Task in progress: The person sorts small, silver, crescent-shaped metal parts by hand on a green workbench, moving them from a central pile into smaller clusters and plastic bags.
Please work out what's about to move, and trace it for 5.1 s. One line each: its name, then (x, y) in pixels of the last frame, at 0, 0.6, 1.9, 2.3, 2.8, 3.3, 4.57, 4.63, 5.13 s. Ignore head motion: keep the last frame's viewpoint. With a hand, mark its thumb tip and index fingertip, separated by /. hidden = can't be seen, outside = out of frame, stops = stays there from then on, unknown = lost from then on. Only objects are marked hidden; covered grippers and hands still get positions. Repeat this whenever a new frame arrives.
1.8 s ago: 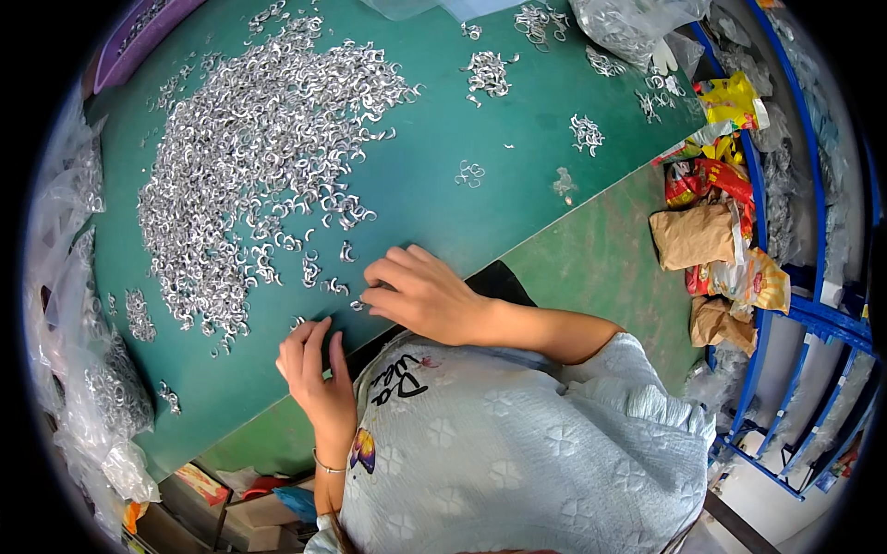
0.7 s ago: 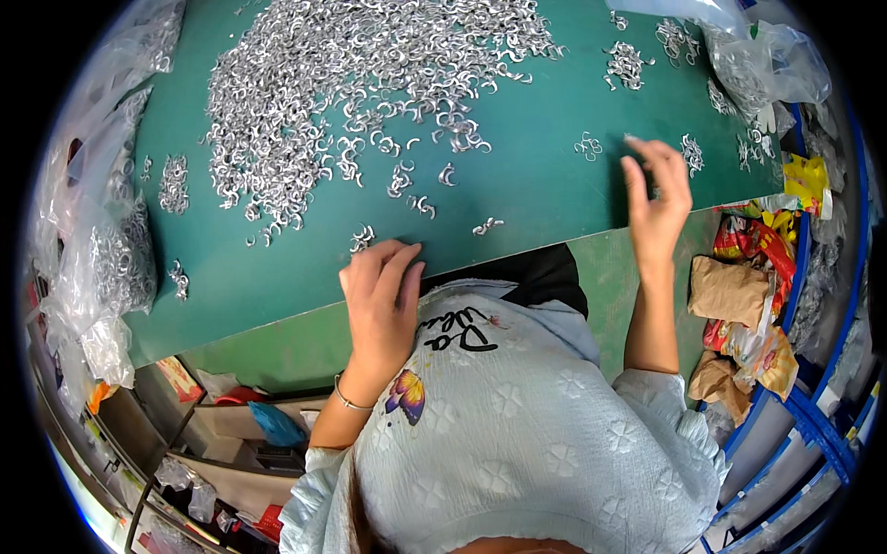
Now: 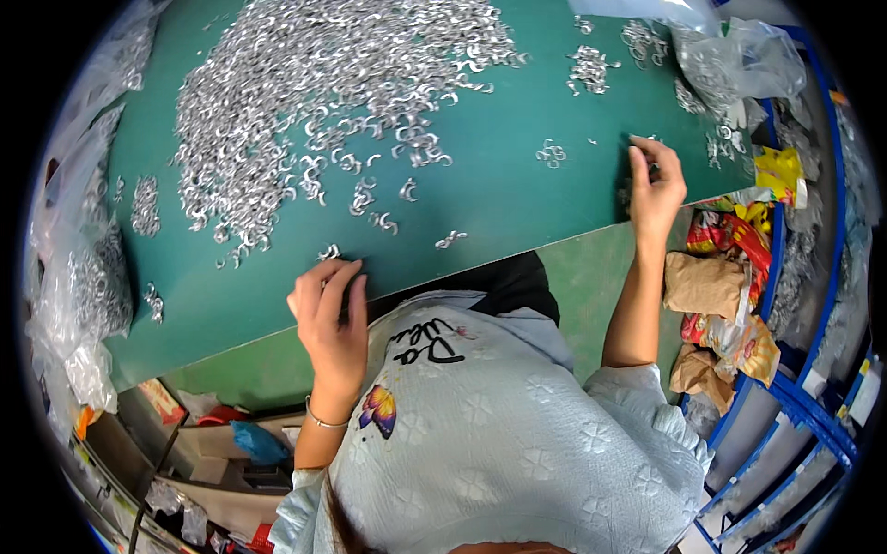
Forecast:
left hand: (358, 282)/(356, 266) (390, 297)/(385, 279) (406, 306)/(409, 288) (403, 303)/(414, 292) (397, 299)/(413, 291) (404, 304)/(415, 288) (412, 311)/(411, 287) (412, 310)/(410, 287) (331, 235)/(331, 224)
right hand: (632, 150)/(635, 141) (505, 219)/(506, 213) (414, 292)/(406, 278) (417, 293)/(411, 278) (418, 290)/(410, 274) (420, 286)/(413, 278) (424, 275)/(411, 294) (424, 275)/(411, 294) (482, 218)/(477, 199)

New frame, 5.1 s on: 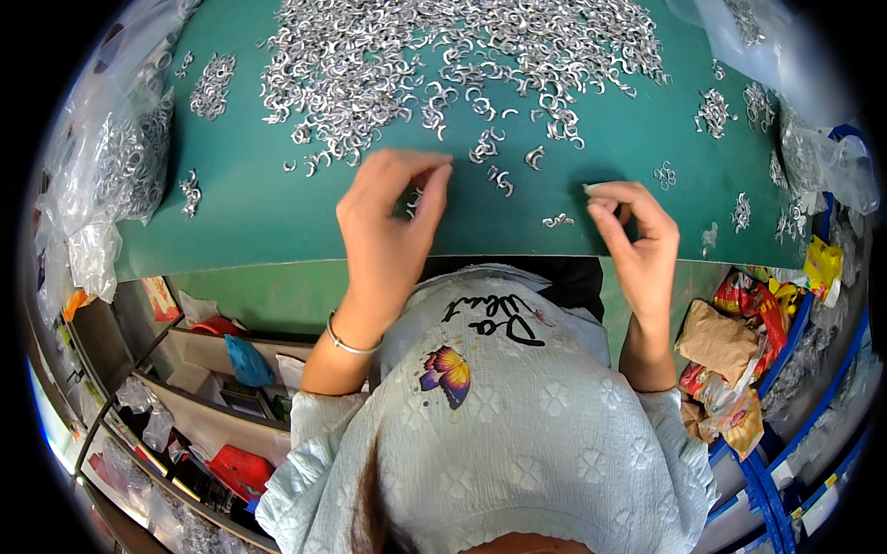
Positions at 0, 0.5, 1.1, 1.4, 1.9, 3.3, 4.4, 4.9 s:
small silver crescent metal part: hidden hidden hidden hidden hidden hidden (510, 179) (500, 197)
few silver crescent metal parts: (557, 220) (631, 170) (693, 129) (723, 66) hidden hidden hidden hidden
left hand: (433, 174)/(439, 163) (464, 197)/(473, 172) (461, 214)/(469, 188) (450, 206)/(457, 186) (449, 206)/(454, 181) (478, 216)/(493, 188) (498, 190)/(504, 169) (483, 201)/(495, 170)
right hand: (586, 211)/(589, 192) (551, 234)/(549, 219) (681, 136)/(682, 129) (717, 65)/(721, 64) (728, 86)/(727, 76) (553, 252)/(548, 195) (572, 228)/(570, 187) (553, 212)/(545, 181)

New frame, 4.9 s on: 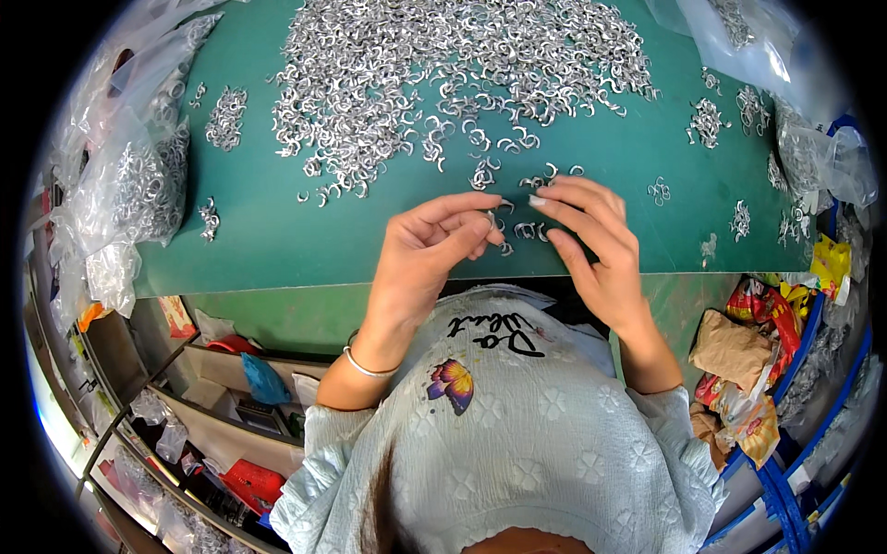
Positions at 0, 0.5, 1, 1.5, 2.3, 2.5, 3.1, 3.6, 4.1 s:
small silver crescent metal part: (498, 222) (516, 244) (519, 247) (522, 244) (517, 235) (516, 240) (517, 234) (353, 208) (276, 189)
left hand: (481, 226)/(493, 196) (504, 251)/(513, 214) (515, 264)/(519, 225) (512, 256)/(518, 238) (498, 242)/(512, 239) (500, 239)/(517, 245) (503, 241)/(515, 236) (344, 216)/(348, 210) (269, 193)/(266, 189)
right hand: (549, 234)/(540, 204) (521, 250)/(524, 234) (529, 246)/(529, 237) (531, 246)/(529, 244) (523, 240)/(519, 223) (521, 241)/(518, 229) (521, 240)/(523, 226) (530, 221)/(528, 206) (544, 187)/(539, 157)

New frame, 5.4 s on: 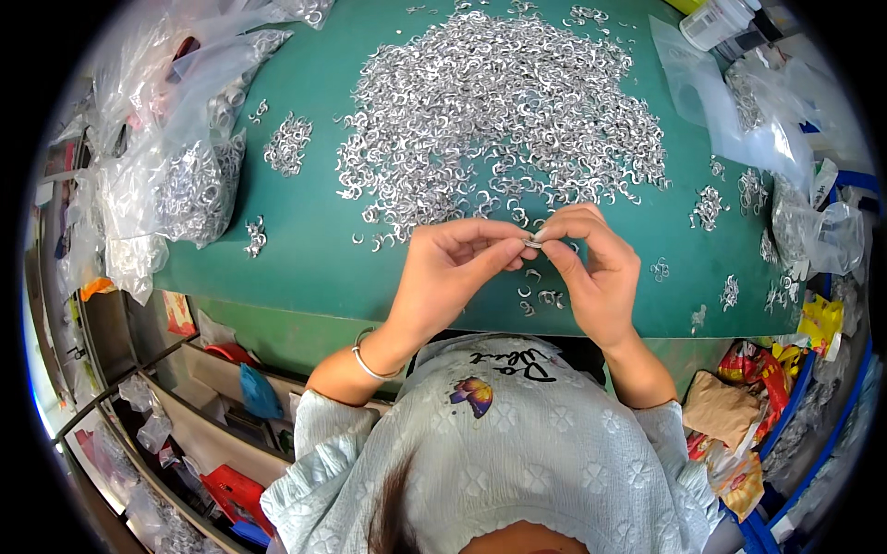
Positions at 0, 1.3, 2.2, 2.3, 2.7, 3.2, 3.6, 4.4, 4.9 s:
small silver crescent metal part: (532, 244) (578, 201) hidden hidden hidden hidden hidden hidden hidden
left hand: (513, 247)/(523, 234) (556, 195)/(571, 205) (552, 112)/(561, 95) (517, 182)/(531, 157) (512, 307)/(522, 283) (520, 321)/(528, 297) (528, 317)/(538, 292) (538, 309)/(547, 294) (531, 302)/(541, 293)
right hand: (538, 245)/(542, 239) (583, 207)/(581, 205) (598, 191)/(603, 156) (597, 209)/(598, 178) (590, 288)/(585, 260) (552, 323)/(553, 292) (562, 310)/(565, 293) (562, 310)/(570, 289) (543, 304)/(547, 292)

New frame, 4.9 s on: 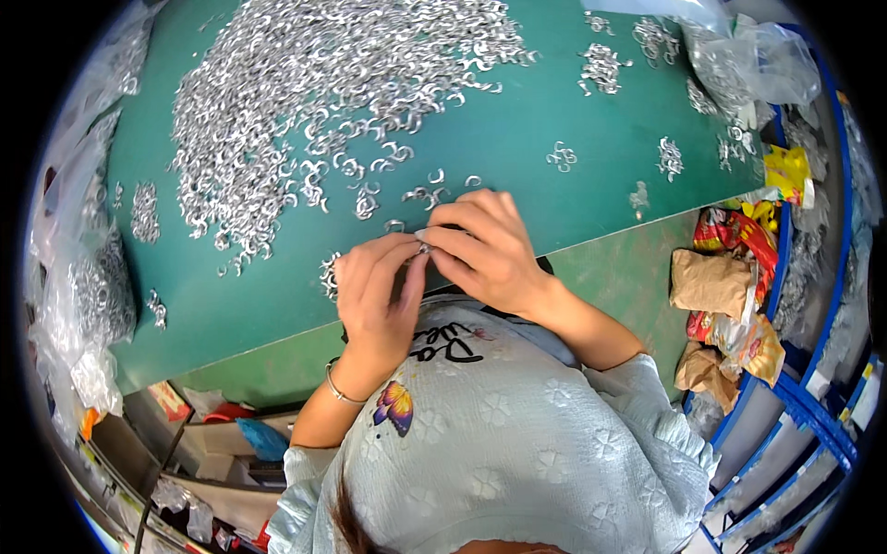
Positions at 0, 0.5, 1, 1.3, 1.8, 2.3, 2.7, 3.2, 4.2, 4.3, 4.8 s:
small silver crescent metal part: hidden hidden hidden (380, 255) (305, 287) hidden hidden hidden hidden hidden hidden
bunch of silver crescent metal parts: (328, 274) (328, 274) (328, 274) (328, 274) (328, 274) (328, 274) (337, 268) (341, 263) (341, 268) (339, 266) (357, 266)
left hand: (417, 256)/(416, 243) (412, 271)/(408, 248) (384, 229)/(384, 217) (375, 237)/(386, 216) (289, 282)/(309, 256) (161, 313)/(154, 293) (350, 285)/(336, 259) (353, 280)/(326, 249) (334, 294)/(299, 273) (358, 298)/(316, 264) (355, 283)/(344, 253)
right hand: (431, 252)/(427, 237) (473, 240)/(471, 208) (473, 224)/(472, 211) (414, 248)/(408, 234) (397, 264)/(375, 254) (455, 232)/(442, 208) (459, 238)/(446, 220) (465, 237)/(449, 215) (379, 260)/(349, 237) (381, 260)/(352, 246) (405, 263)/(390, 247)

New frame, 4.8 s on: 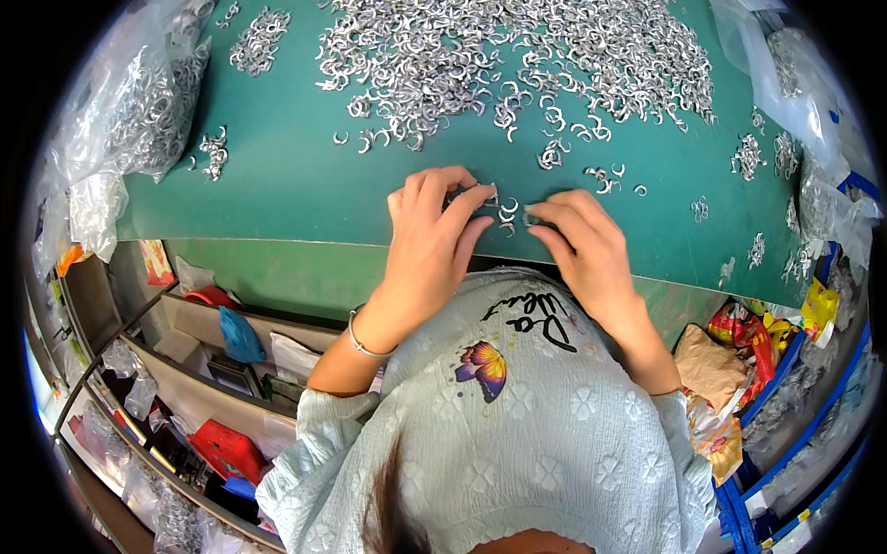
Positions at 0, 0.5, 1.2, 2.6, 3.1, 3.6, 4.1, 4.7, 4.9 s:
bunch of silver crescent metal parts: (496, 208) (505, 212) (337, 176) (272, 87) stops
left hand: (479, 222)/(491, 189) (506, 241)/(503, 189) (347, 184)/(335, 163) (514, 217)/(533, 179) (460, 186)/(470, 168) (464, 204)/(468, 172) (486, 203)/(492, 165) (500, 213)/(520, 190) (531, 208)/(552, 171)
right hand: (540, 227)/(539, 206) (584, 200)/(592, 165) (599, 201)/(599, 178) (561, 260)/(572, 194) (542, 277)/(548, 206) (538, 287)/(537, 216) (539, 287)/(543, 232) (590, 284)/(612, 229) (631, 257)/(669, 208)

